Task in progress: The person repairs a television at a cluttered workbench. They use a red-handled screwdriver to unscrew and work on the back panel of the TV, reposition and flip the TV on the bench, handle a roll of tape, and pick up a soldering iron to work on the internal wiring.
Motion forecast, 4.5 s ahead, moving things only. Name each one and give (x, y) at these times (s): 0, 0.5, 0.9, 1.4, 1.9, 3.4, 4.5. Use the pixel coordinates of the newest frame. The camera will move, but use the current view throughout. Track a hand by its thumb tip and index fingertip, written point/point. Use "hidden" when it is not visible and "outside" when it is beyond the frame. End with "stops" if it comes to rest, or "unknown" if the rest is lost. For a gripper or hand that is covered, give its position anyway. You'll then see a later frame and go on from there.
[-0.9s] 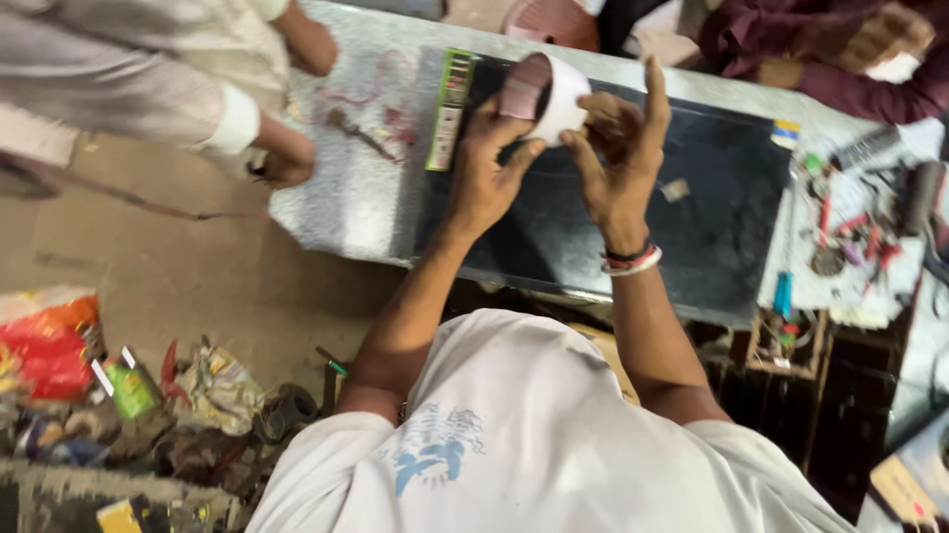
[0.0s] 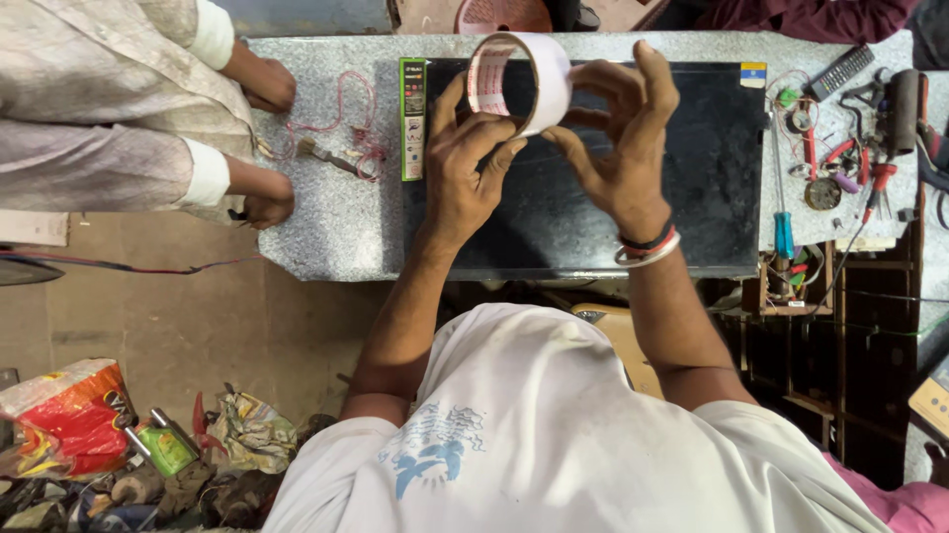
white tape roll: (519, 83) (506, 86) (518, 101) (522, 107) (560, 106) (594, 88) (716, 226)
left hand: (526, 142)/(519, 126) (510, 154)/(498, 139) (518, 154)/(520, 149) (516, 157)/(524, 152) (550, 153)/(556, 149) (604, 142)/(587, 125) (700, 257)/(714, 227)
right hand: (544, 133)/(641, 50) (540, 139)/(634, 44) (599, 90)/(596, 37) (594, 122)/(604, 54) (624, 113)/(699, 83) (642, 160)/(680, 166) (764, 262)/(806, 276)

